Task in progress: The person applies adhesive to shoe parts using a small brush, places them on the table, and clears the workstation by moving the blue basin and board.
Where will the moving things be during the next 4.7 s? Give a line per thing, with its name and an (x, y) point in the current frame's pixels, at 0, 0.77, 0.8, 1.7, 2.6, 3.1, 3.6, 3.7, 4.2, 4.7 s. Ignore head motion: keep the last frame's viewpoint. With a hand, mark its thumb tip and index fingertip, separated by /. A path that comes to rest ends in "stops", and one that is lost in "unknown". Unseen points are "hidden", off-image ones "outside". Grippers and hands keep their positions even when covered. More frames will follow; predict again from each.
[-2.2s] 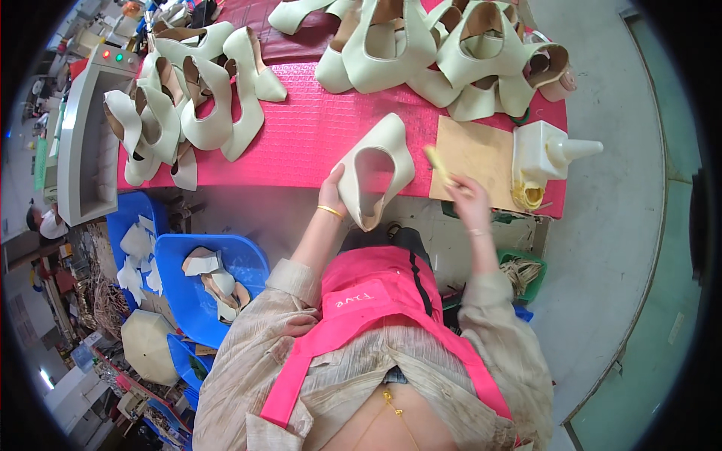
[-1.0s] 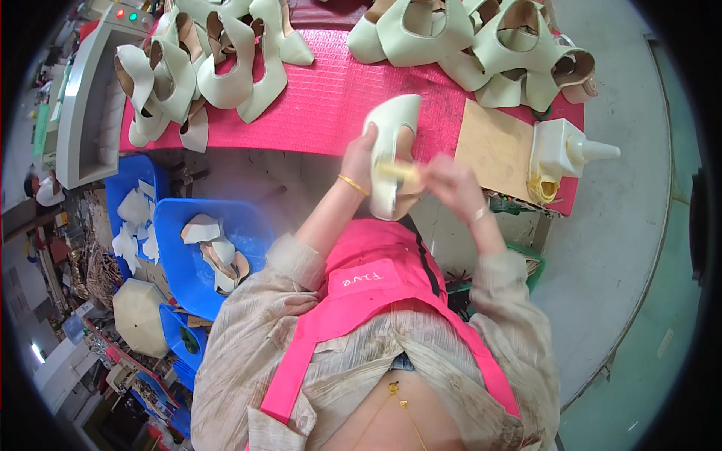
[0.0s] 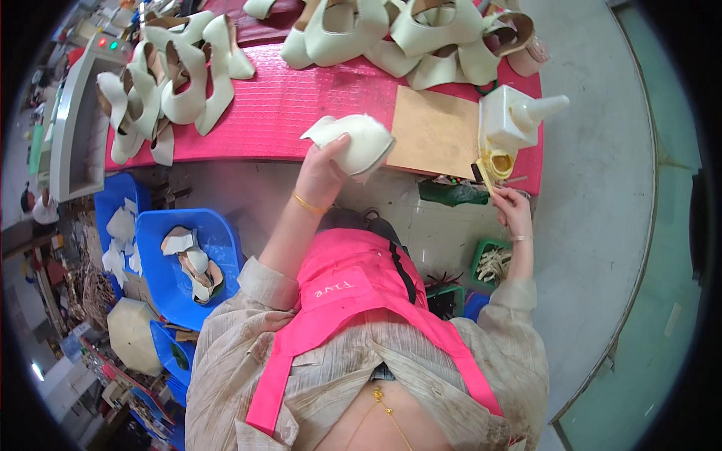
small wooden glue brush: (485, 177) (351, 82) (350, 73) (326, 94) (299, 153) (311, 105) (324, 152) (332, 164) (344, 171) (325, 110)
pale green shoe upper: (354, 143) (282, 116) (279, 117) (286, 121) (288, 160) (304, 147) (312, 147) (305, 130) (310, 155) (282, 130)
left hand: (346, 132)/(354, 119) (280, 139)/(284, 104) (275, 137)/(279, 102) (261, 98)/(282, 89) (260, 134)/(273, 127) (279, 118)/(295, 116) (287, 108)/(301, 110) (283, 107)/(303, 113) (291, 132)/(304, 130) (265, 112)/(284, 108)
right hand: (494, 197)/(493, 194) (379, 114)/(381, 99) (376, 101)/(378, 87) (341, 106)/(346, 99) (315, 147)/(318, 142) (328, 120)/(330, 109) (345, 161)/(344, 149) (350, 173)/(351, 162) (363, 183)/(363, 170) (347, 131)/(348, 118)

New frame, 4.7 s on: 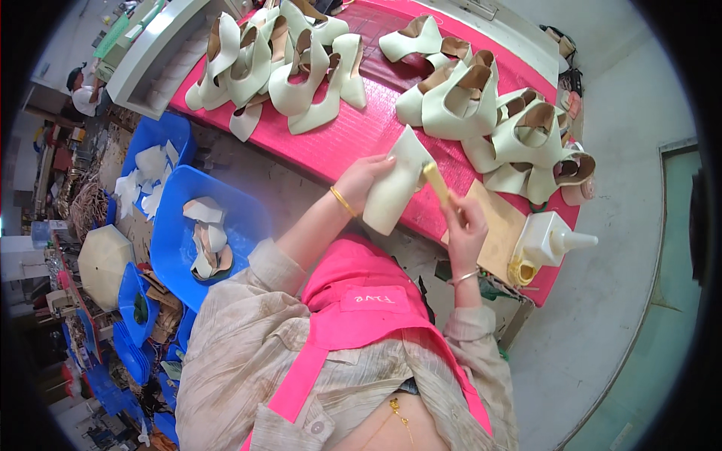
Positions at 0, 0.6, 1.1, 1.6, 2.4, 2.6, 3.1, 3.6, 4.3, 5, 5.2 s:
small wooden glue brush: (437, 183) (445, 178) (415, 212) (343, 222) (228, 192) (200, 196) (207, 161) (247, 177) (312, 206) (351, 243) (350, 248)
pale green shoe upper: (397, 180) (418, 36) (422, 73) stops
pale green shoe upper: (204, 211) (204, 211) (204, 211) (204, 211) (169, 211) (179, 212) (178, 176) (205, 180) (268, 197) (281, 217) (295, 230)
left hand: (392, 158)/(406, 162) (399, 28)/(409, 27) (380, 115)/(380, 109) (225, 230)/(227, 230) (174, 223)/(174, 219) (181, 227)/(183, 221) (207, 245)/(197, 236) (220, 227)/(212, 217) (269, 227)/(283, 219) (290, 227)/(303, 222) (294, 217)/(311, 217)
right hand: (445, 208)/(450, 199) (449, 194)/(454, 187) (426, 226)/(429, 216) (355, 229)/(354, 219) (220, 220)/(224, 212) (195, 221)/(200, 202) (196, 181)/(207, 166) (229, 196)/(242, 180) (301, 207)/(304, 200) (321, 258)/(325, 257) (323, 268)/(328, 265)

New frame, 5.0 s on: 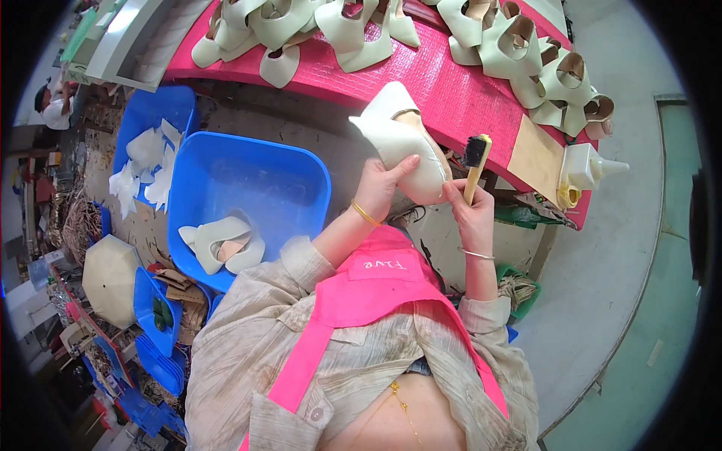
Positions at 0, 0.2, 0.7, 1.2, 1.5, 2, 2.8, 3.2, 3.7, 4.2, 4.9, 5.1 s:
small wooden glue brush: (476, 167) (467, 174) (480, 157) (535, 172) (544, 174) (540, 201) (568, 206) (492, 113) (469, 112) (466, 154) (567, 207) (566, 201)
pale green shoe upper: (404, 144) (412, 161) (438, 175) (494, 184) (499, 177) (456, 127) (459, 123) (453, 130) (453, 132) (457, 141) (474, 110) (482, 116)
left hand: (412, 156)/(415, 151) (402, 147)/(412, 149) (447, 187)/(446, 170) (494, 171)/(494, 172) (493, 159)/(493, 163) (443, 114)/(437, 117) (449, 107)/(446, 110) (438, 116)/(438, 120) (435, 123)/(440, 130) (437, 108)/(447, 114) (462, 75)/(474, 85) (484, 99)/(485, 103)
right hand: (446, 186)/(444, 187) (441, 199)/(442, 196) (459, 167)/(469, 156) (531, 181)/(522, 162) (529, 175)/(525, 170) (535, 214)/(541, 205) (570, 224)/(573, 221) (504, 137)/(505, 131) (486, 123)/(487, 122) (488, 155)/(486, 149) (568, 221)/(570, 221) (567, 213)/(569, 214)

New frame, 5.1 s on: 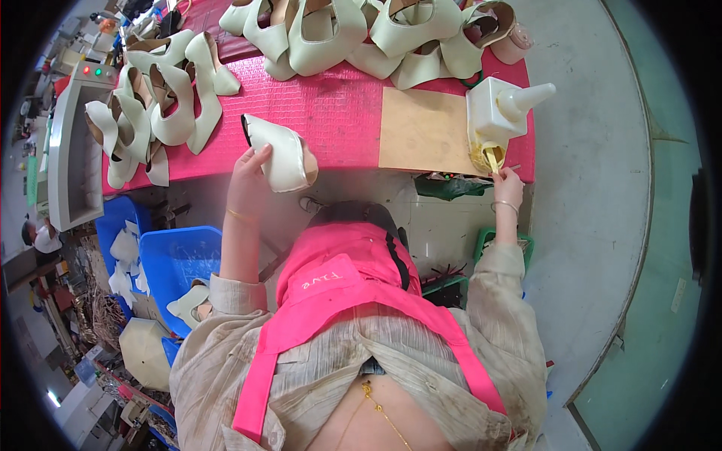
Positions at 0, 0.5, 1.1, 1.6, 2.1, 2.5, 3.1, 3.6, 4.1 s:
small wooden glue brush: (493, 162) (467, 167) (324, 101) (283, 124) (301, 132) (308, 100) (291, 135) (285, 140) (300, 102)
pale green shoe upper: (280, 153) (286, 125) (231, 141) (218, 141) (216, 142) (243, 144) (245, 158) (242, 157) (259, 169)
left hand: (260, 144)/(275, 137) (320, 164)/(292, 109) (272, 172)/(253, 122) (238, 137)/(243, 118) (231, 130)/(233, 114) (230, 118)/(246, 109) (244, 136)/(257, 129) (234, 125)/(253, 120) (231, 136)/(286, 134)
right hand: (498, 176)/(503, 176) (475, 196)/(480, 190) (349, 124)/(357, 112) (313, 135)/(315, 121) (317, 142)/(319, 131) (309, 130)/(311, 125) (307, 147)/(313, 139) (312, 154)/(312, 142) (305, 124)/(305, 120)

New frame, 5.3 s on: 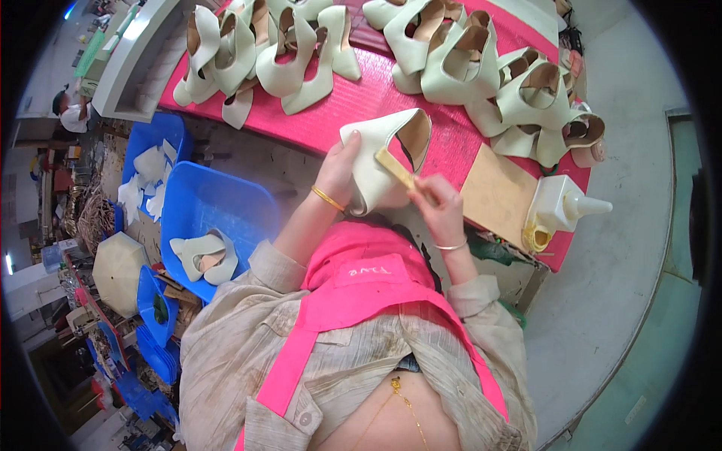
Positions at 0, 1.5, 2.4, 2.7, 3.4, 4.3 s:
small wooden glue brush: (397, 170) (328, 202) (219, 203) (226, 235) (278, 232) (262, 193)
pale green shoe upper: (384, 160) (414, 42) stops
pale green shoe upper: hidden (194, 258) (192, 244) (194, 265) (210, 261) (179, 232)
pale green shoe upper: hidden hidden hidden (232, 216) (262, 219) (210, 247)
left hand: (356, 134)/(372, 137) (230, 257)/(230, 255) (216, 247)/(216, 243) (220, 255)/(217, 243) (201, 259)/(189, 243) (252, 229)/(249, 205)
right hand: (417, 197)/(423, 188) (342, 210)/(344, 204) (222, 238)/(222, 228) (233, 257)/(231, 250) (276, 264)/(276, 253) (260, 202)/(258, 195)

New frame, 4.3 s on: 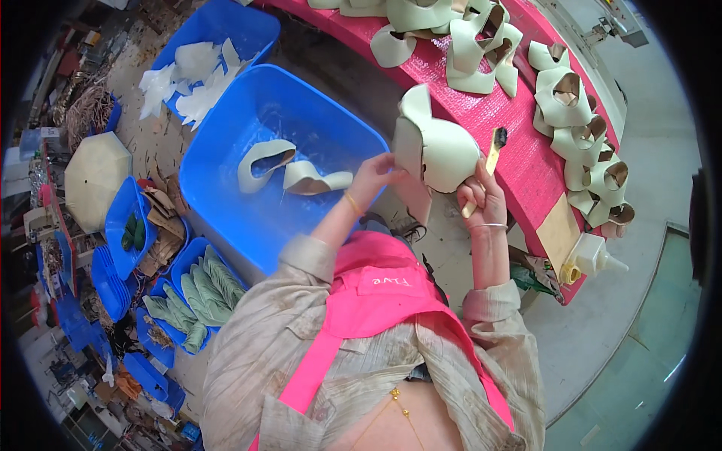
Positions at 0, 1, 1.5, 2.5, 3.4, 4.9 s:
small wooden glue brush: (492, 158) (520, 245) (530, 257) (541, 271) (561, 284) (544, 182)
pale green shoe upper: (443, 147) (521, 197) (539, 245) (538, 225) (533, 191) (555, 181)
pale green shoe upper: (410, 171) (320, 179) stops
left hand: (399, 179)/(396, 151) (502, 188)/(506, 189) (475, 224)/(495, 215) (512, 219)/(508, 213) (508, 168)/(502, 170) (529, 166)/(529, 177)
right hand: (484, 164)/(478, 155) (496, 246)/(499, 246) (499, 242)/(500, 221) (532, 275)/(534, 277) (556, 299)/(561, 297) (547, 200)/(550, 196)

